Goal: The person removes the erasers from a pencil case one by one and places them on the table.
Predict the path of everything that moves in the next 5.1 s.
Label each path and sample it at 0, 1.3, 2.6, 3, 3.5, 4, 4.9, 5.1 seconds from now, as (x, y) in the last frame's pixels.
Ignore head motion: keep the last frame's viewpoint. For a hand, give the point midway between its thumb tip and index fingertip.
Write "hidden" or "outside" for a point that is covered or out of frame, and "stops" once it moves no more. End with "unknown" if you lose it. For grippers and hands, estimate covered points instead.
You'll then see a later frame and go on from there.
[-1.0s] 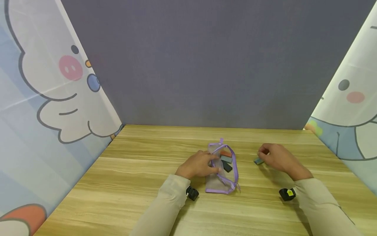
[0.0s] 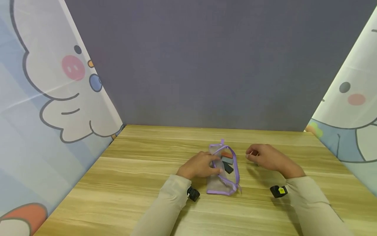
right hand: (248, 157) (235, 162) (227, 168) (224, 164) (226, 166) (228, 173) stops

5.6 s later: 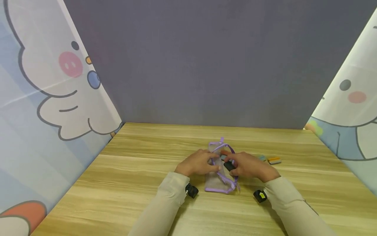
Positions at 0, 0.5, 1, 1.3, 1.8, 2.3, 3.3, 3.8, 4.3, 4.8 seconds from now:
black eraser: (229, 166) (229, 166) (229, 166) (229, 166) (230, 166) (230, 166) (230, 163) (231, 163) (235, 160) (237, 158)
right hand: (227, 172) (228, 170) (228, 170) (228, 170) (227, 169) (227, 167) (229, 167) (230, 165) (235, 164) (237, 161)

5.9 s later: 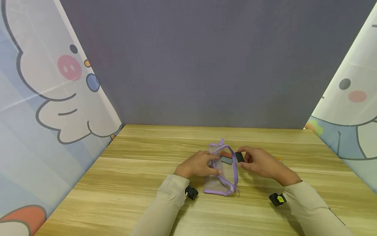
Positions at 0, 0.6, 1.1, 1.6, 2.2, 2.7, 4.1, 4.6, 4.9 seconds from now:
black eraser: (239, 157) (240, 159) (244, 163) (249, 164) (261, 158) (269, 155) (284, 152) (286, 152) (287, 152)
right hand: (239, 160) (241, 163) (244, 165) (251, 168) (262, 162) (271, 158) (286, 154) (287, 154) (289, 154)

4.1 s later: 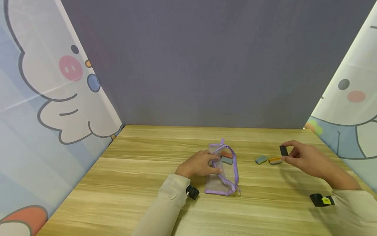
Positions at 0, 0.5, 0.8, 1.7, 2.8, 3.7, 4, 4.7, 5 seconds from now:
black eraser: (284, 151) (286, 151) (287, 152) (291, 152) (291, 158) (287, 167) stops
right hand: (286, 153) (288, 153) (290, 154) (293, 155) (294, 162) (291, 170) stops

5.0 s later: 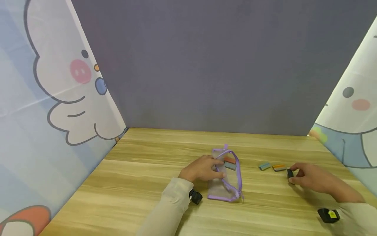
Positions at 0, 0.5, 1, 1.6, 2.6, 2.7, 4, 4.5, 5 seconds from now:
right hand: (294, 177) (295, 177) (293, 175) (290, 174) (277, 173) (275, 172) (250, 167) (239, 168) (232, 167)

